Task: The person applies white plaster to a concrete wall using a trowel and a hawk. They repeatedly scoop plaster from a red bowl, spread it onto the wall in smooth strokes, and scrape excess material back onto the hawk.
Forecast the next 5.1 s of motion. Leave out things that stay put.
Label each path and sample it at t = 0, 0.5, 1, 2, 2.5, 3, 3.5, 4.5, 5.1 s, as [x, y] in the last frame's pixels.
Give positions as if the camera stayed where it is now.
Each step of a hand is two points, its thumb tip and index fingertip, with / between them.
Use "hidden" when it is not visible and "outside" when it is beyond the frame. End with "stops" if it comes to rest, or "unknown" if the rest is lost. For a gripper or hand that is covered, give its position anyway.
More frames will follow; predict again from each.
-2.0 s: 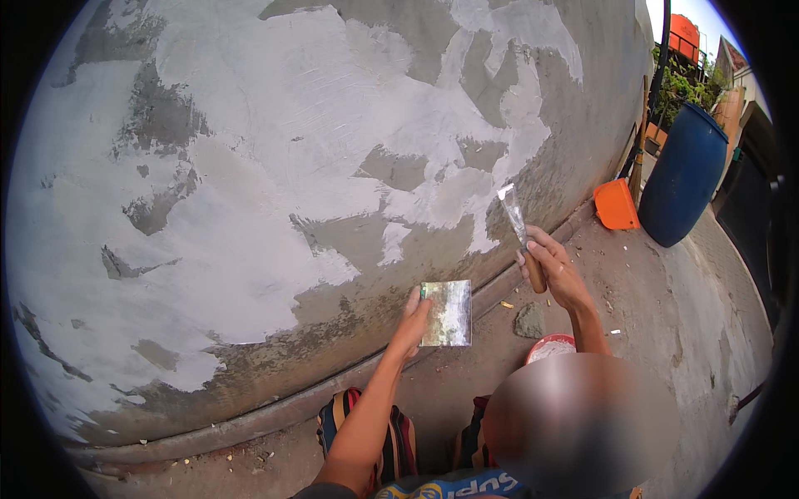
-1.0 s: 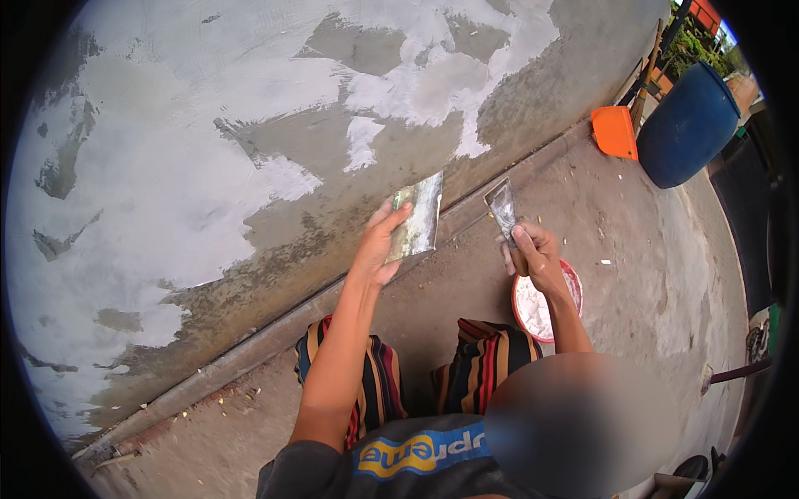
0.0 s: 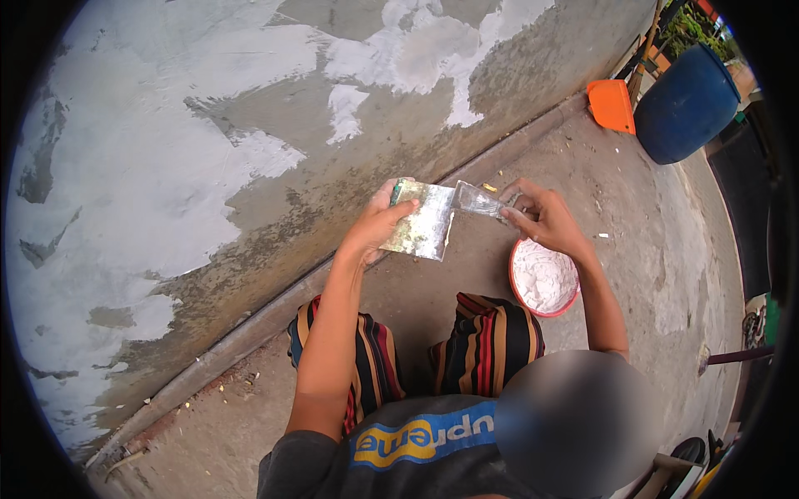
wide rectangular metal plastering blade: [421, 220] [425, 219] [430, 214] [426, 208] [428, 211] [430, 212] [427, 211] [435, 200] [448, 231]
putty knife with wooden handle: [497, 208] [489, 240] [500, 203] outside outside outside outside [515, 202] [423, 213]
left hand: [418, 199]/[408, 183] [421, 203]/[416, 193] [426, 199]/[412, 192] [413, 196]/[415, 188] [419, 200]/[420, 190] [420, 200]/[420, 190] [411, 195]/[401, 175] [428, 191]/[425, 184] [435, 222]/[439, 220]
right hand: [507, 212]/[509, 200] [502, 241]/[501, 234] [507, 198]/[498, 207] outside outside outside outside [519, 221]/[515, 196] [444, 262]/[440, 254]

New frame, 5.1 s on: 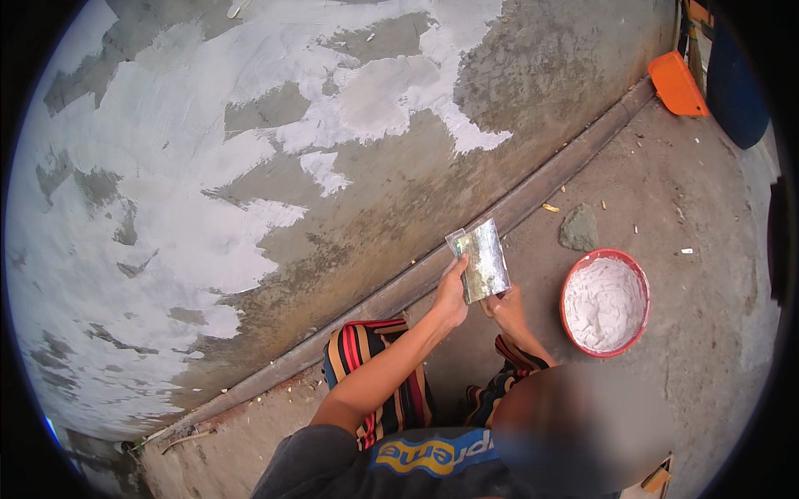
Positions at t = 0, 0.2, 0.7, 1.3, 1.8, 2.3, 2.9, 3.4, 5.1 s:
wide rectangular metal plastering blade: [482, 261] [467, 248] [451, 239] [472, 88] [397, 99] [428, 91] [397, 101] outside [298, 3]
putty knife with wooden handle: [456, 243] [438, 246] [443, 299] [402, 289] [408, 293] [406, 286] stops
left hand: [464, 253]/[475, 249] [447, 253]/[452, 249] [440, 271]/[442, 268] [398, 271]/[400, 262] [399, 278]/[406, 264] [395, 270]/[402, 257] stops
right hand: [479, 293]/[477, 284] [466, 297]/[470, 282] [468, 252]/[461, 246] [476, 111]/[482, 86] [403, 118]/[406, 84] [423, 116]/[433, 84] [399, 121]/[404, 91] [322, 2]/outside [331, 42]/[283, 9]

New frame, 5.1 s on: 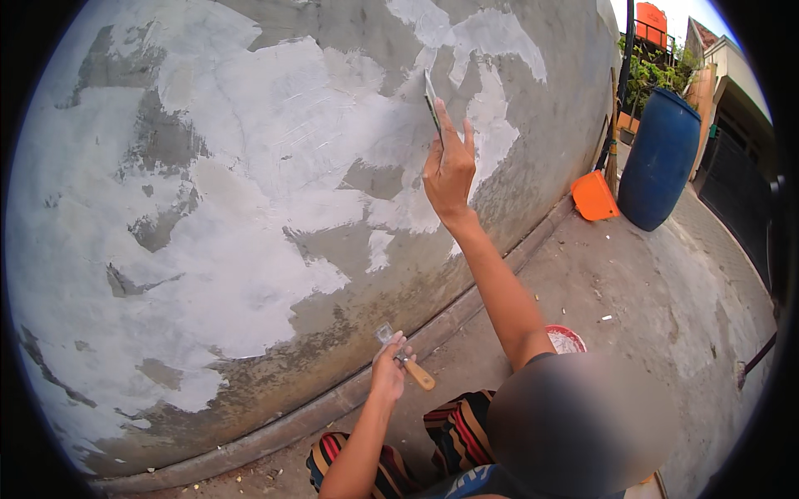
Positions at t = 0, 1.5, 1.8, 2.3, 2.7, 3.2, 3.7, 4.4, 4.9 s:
wide rectangular metal plastering blade: [433, 106] [427, 77] [450, 151] [408, 302] [406, 314] [410, 326] [418, 320] [427, 336] [426, 344]
putty knife with wooden handle: [406, 358] [403, 354] [391, 342] [393, 340] [389, 314] [400, 317] [411, 367] [402, 380] [397, 389]
left hand: [396, 342]/[400, 333] [397, 336]/[397, 329] [387, 329]/[389, 319] [389, 327]/[394, 315] [398, 329]/[398, 321] [406, 333]/[408, 321] [412, 335]/[413, 331] [420, 348]/[422, 349] [418, 356]/[419, 354]
right hand: [435, 145]/[429, 106] [443, 112]/[439, 77] [471, 165]/[462, 143] [420, 310]/[415, 295] [439, 289]/[438, 270] [428, 306]/[424, 302] [455, 297]/[453, 282] [463, 315]/[461, 308] [450, 328]/[450, 322]

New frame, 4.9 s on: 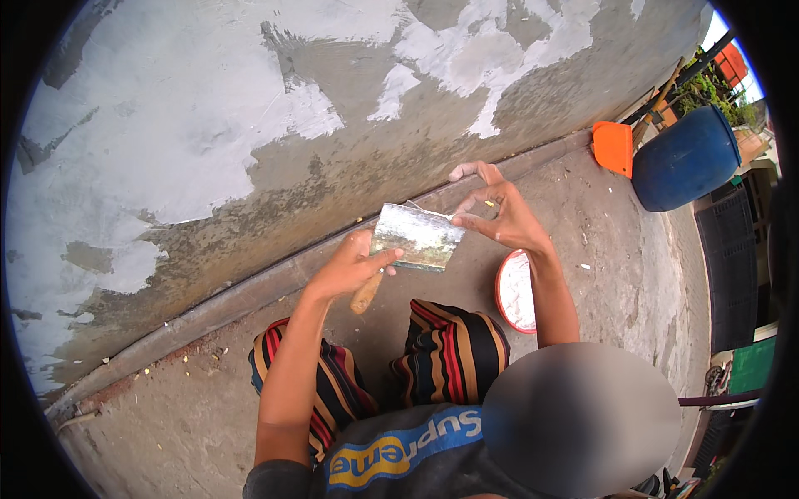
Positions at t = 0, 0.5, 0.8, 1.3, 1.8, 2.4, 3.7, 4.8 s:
wide rectangular metal plastering blade: [417, 237] [432, 252] [427, 243] [401, 240] [399, 244] [419, 217] [421, 254] [396, 227]
putty knife with wooden handle: [370, 286] [378, 295] [373, 289] [353, 286] [348, 285] [389, 258] [375, 295] [405, 229]
left hand: [404, 250]/[404, 246] [416, 260]/[415, 255] [416, 251]/[414, 243] [391, 246]/[384, 242] [387, 246]/[379, 242] [406, 215]/[392, 210] [414, 260]/[404, 253] [391, 247]/[398, 230]
right hand: [454, 227]/[456, 219] [436, 189]/[441, 188] [490, 166]/[500, 172] [469, 206]/[463, 203] [455, 258]/[458, 252] [443, 237]/[438, 241] [433, 220]/[432, 223] [480, 193]/[477, 208]

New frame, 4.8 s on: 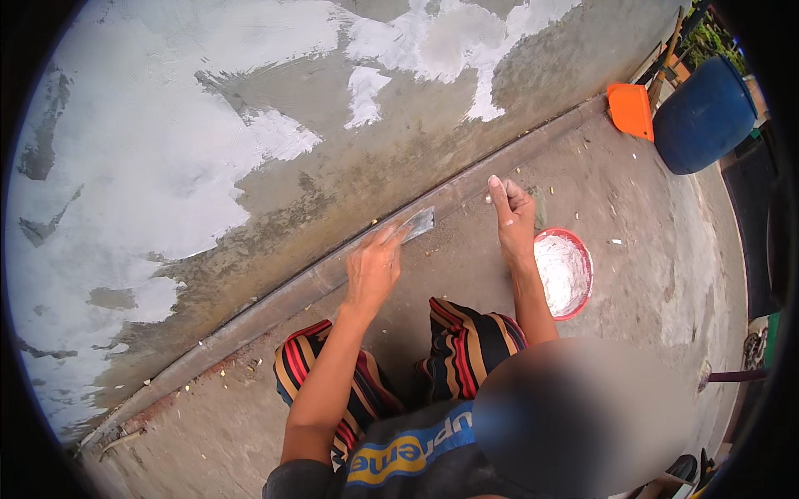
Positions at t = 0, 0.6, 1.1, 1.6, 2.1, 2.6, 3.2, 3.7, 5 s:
wide rectangular metal plastering blade: [402, 230] [427, 222] [427, 229] [406, 220] [374, 209] [383, 220] [396, 221] [400, 222] [403, 250]
putty knife with wooden handle: [412, 230] [397, 248] [448, 274] [438, 259] [471, 234] [439, 245] [439, 242] [439, 236] [455, 272]
left hand: [399, 250]/[404, 232] [408, 258]/[418, 244] [417, 239]/[413, 225] [401, 225]/[409, 222] [378, 216]/[371, 201] [390, 228]/[385, 214] [400, 232]/[394, 217] [396, 226]/[382, 206] [404, 235]/[400, 236]
right hand: [482, 184]/[482, 200] [458, 236]/[454, 244] [464, 240]/[460, 247] [447, 247]/[446, 233] [478, 251]/[471, 231] [451, 256]/[439, 239] [449, 251]/[440, 232] [451, 252]/[443, 232] [464, 262]/[458, 280]

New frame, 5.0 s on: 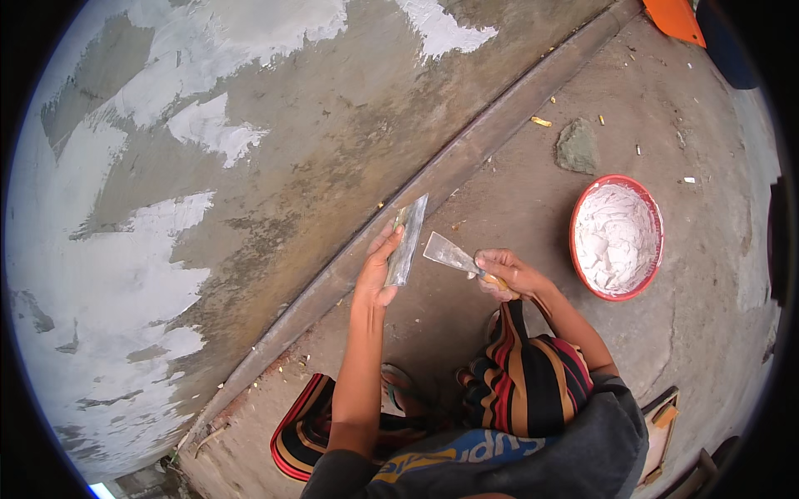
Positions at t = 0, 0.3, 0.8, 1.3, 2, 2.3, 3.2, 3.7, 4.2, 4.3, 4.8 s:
wide rectangular metal plastering blade: [407, 241] [409, 239] [412, 234] [412, 235] [427, 238] [409, 234] [409, 231] [410, 232] [408, 228] [406, 229] [413, 233]
putty knife with wooden handle: [469, 264] [473, 255] [483, 239] [477, 245] [478, 253] [501, 211] [465, 261] [456, 247] [457, 240] [454, 254] [452, 241]
left hand: [402, 226]/[406, 222] [405, 224]/[400, 218] [406, 221]/[407, 218] [408, 221]/[405, 217] [413, 223]/[410, 219] [394, 220]/[368, 209] [409, 238]/[408, 231] [408, 243]/[411, 239] [408, 237]/[414, 236] [407, 237]/[411, 235] [413, 242]/[416, 240]
right hand: [479, 252]/[475, 273] [481, 246]/[476, 268] [482, 246]/[482, 247] [485, 245]/[482, 259] [473, 247]/[491, 277] [503, 229]/[491, 236] [487, 287]/[467, 264] [472, 273]/[455, 245] [470, 268]/[454, 241] [471, 271]/[454, 244] [469, 265]/[450, 238]

